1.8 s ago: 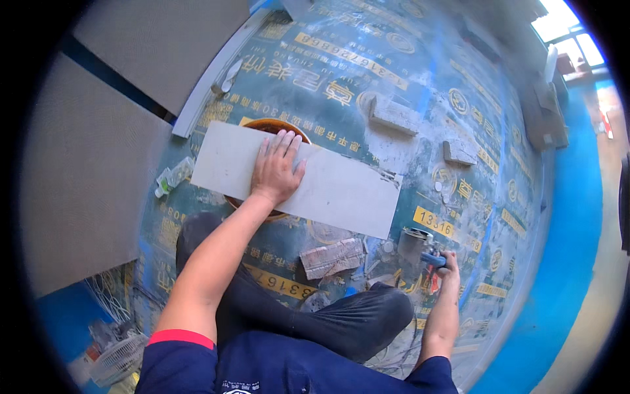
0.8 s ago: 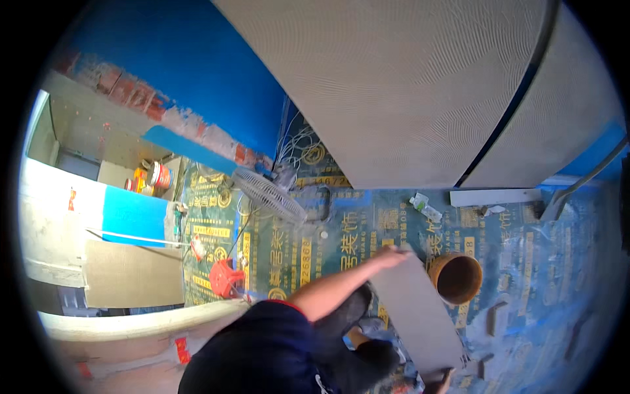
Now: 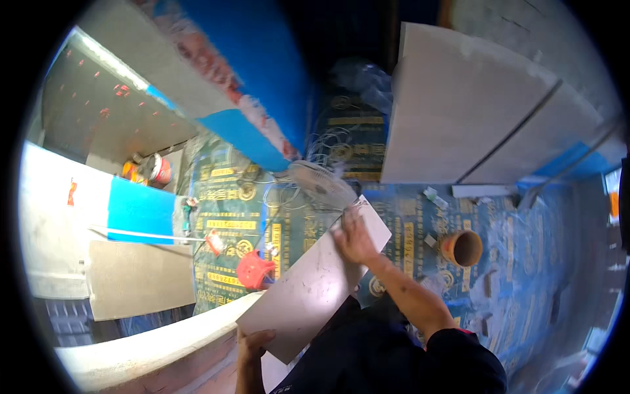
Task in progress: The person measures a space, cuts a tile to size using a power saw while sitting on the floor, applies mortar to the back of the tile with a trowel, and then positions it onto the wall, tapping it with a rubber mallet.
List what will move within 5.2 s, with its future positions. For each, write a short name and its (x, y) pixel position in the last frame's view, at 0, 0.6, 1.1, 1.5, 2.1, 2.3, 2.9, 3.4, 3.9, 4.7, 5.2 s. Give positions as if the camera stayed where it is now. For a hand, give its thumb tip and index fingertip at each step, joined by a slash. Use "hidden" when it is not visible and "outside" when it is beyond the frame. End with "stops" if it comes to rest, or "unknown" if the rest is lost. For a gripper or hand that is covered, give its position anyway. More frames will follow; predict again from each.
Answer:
rectangular beige tile: (313, 283) (240, 288) (186, 243) (162, 216) (139, 184) (137, 174) (131, 158) (124, 164) (128, 167) (99, 196) (107, 191)
left hand: (268, 338)/(265, 311) (201, 327)/(204, 318) (159, 285)/(161, 284) (135, 245)/(138, 240) (112, 199)/(116, 195) (113, 187)/(117, 185) (112, 168)/(113, 169) (109, 163)/(110, 164) (111, 161)/(112, 159) (99, 199)/(99, 197) (101, 194)/(102, 190)
right hand: (334, 239)/(344, 215) (266, 220)/(273, 210) (199, 183)/(204, 188) (183, 170)/(195, 168) (161, 155)/(177, 145) (158, 145)/(170, 140) (147, 137)/(152, 138) (136, 158)/(140, 157) (143, 167)/(143, 165) (123, 181)/(124, 177) (113, 187)/(115, 190)

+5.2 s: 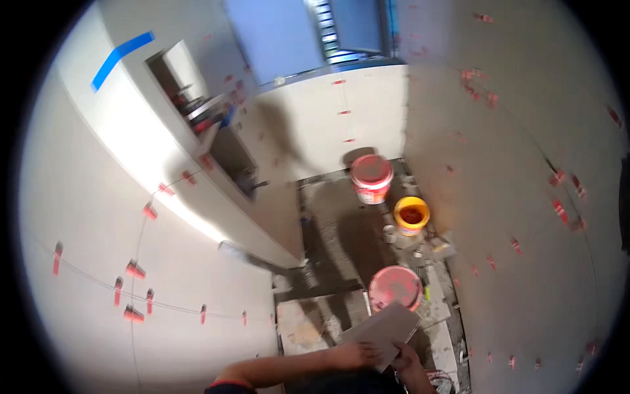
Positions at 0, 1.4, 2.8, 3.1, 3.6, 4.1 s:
rectangular beige tile: (382, 333) (392, 279) hidden hidden hidden hidden
wooden-handled hammer: hidden hidden (245, 178) (246, 185) (252, 175) (258, 165)
left hand: (365, 363)/(381, 355) (264, 307)/(263, 311) (265, 199)/(270, 201) (266, 197)/(271, 194) (273, 203)/(281, 202) (268, 196)/(277, 196)
right hand: (396, 340)/(388, 335) (379, 287)/(375, 289) (260, 177)/(259, 173) (255, 187)/(254, 184) (246, 193)/(250, 196) (260, 170)/(254, 163)

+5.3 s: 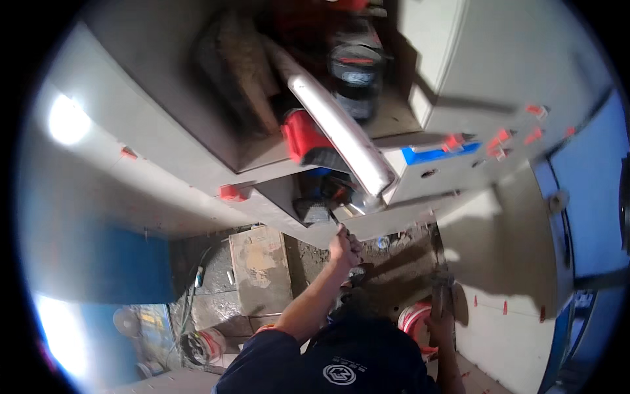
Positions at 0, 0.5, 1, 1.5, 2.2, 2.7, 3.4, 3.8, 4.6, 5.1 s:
wooden-handled hammer: (440, 294) (413, 319) (418, 333) (440, 383) (470, 387) outside outside outside hidden hidden
steel chisel: (338, 224) (323, 233) (343, 249) (498, 316) hidden outside outside outside outside outside
left hand: (340, 223)/(345, 232) (324, 231)/(323, 251) (352, 255)/(346, 275) (497, 327)/(492, 326) unknown
right hand: (426, 318)/(432, 315) (401, 340)/(404, 338) (403, 352)/(406, 349) (427, 378)/(428, 378) (473, 377)/(468, 381) (468, 384)/(460, 386) outside outside unknown

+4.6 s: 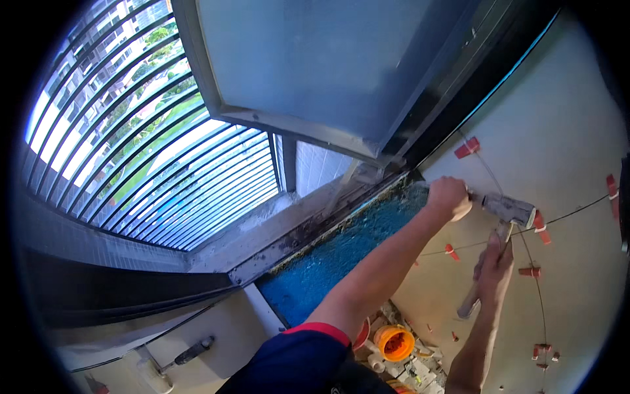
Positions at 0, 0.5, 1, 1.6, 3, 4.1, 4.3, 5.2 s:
wooden-handled hammer: (500, 236) (518, 260) (495, 249) (493, 256) (428, 273) (401, 314) (403, 323) (400, 343)
steel chisel: (451, 192) (453, 202) (451, 195) (448, 198) (387, 176) (404, 166) (407, 158) (399, 176)
left hand: (464, 199)/(457, 200) (460, 207)/(455, 205) (461, 206)/(458, 203) (457, 208)/(454, 205) (404, 181)/(403, 181) (420, 164)/(416, 173) (422, 157)/(417, 169) (412, 176)/(410, 183)
right hand: (497, 243)/(490, 250) (513, 262)/(500, 267) (496, 254)/(488, 263) (493, 262)/(486, 268) (419, 292)/(428, 283) (392, 329)/(402, 320) (396, 336)/(403, 329) (393, 354)/(397, 351)

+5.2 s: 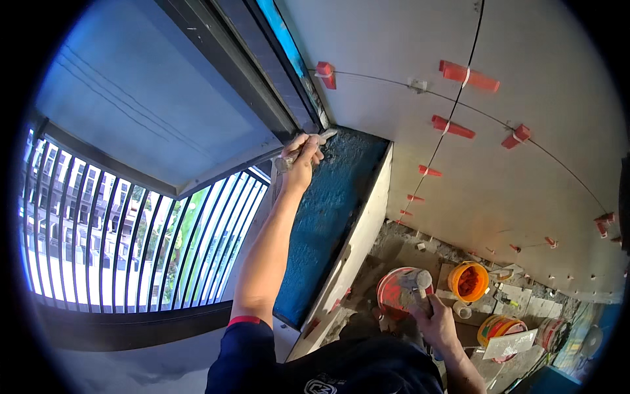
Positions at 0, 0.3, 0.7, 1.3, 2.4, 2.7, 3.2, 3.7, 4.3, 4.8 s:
wooden-handled hammer: (421, 294) (424, 299) (391, 273) (268, 202) (401, 289) (430, 305) (438, 315) (463, 315) (457, 363) (433, 382)
steel chisel: (306, 147) (312, 153) (307, 150) (308, 153) (306, 129) (299, 125) (289, 164) (456, 275) (452, 352) (428, 371)
left hand: (315, 138)/(323, 144) (318, 142)/(326, 145) (313, 140)/(322, 143) (315, 141)/(323, 145) (316, 117)/(323, 127) (314, 114)/(318, 128) (307, 150)/(315, 166) (426, 268)/(432, 252) (321, 164)/(330, 152) (313, 168)/(319, 165)
right hand: (415, 309)/(424, 302) (419, 313)/(428, 312) (392, 294)/(403, 280) (291, 222)/(303, 201) (400, 307)/(412, 291) (422, 318)/(431, 308) (425, 324)/(433, 318) (450, 308)/(459, 296) (441, 364)/(445, 365) (418, 383)/(420, 385)

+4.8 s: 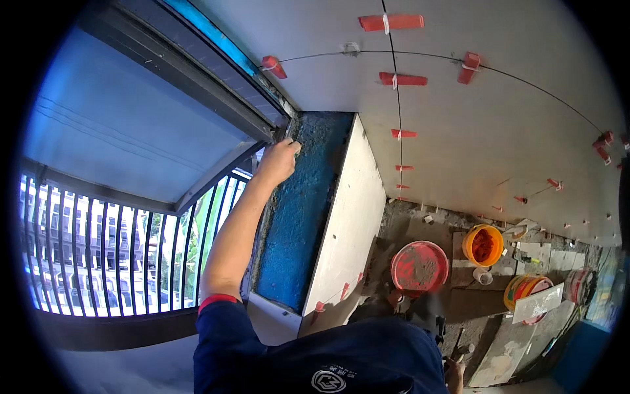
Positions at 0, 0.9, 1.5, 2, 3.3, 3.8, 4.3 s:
wooden-handled hammer: (463, 356) (440, 378) outside outside outside outside hidden
steel chisel: (457, 345) (440, 361) outside outside hidden hidden hidden
left hand: (291, 156)/(297, 151) (461, 225)/(470, 216) (440, 282)/(445, 282) (474, 285)/(477, 285) (452, 258)/(452, 257) (458, 276)/(458, 277) (483, 307)/(485, 297)
right hand: (449, 359)/(451, 360) (429, 368)/(429, 372) outside outside outside outside outside

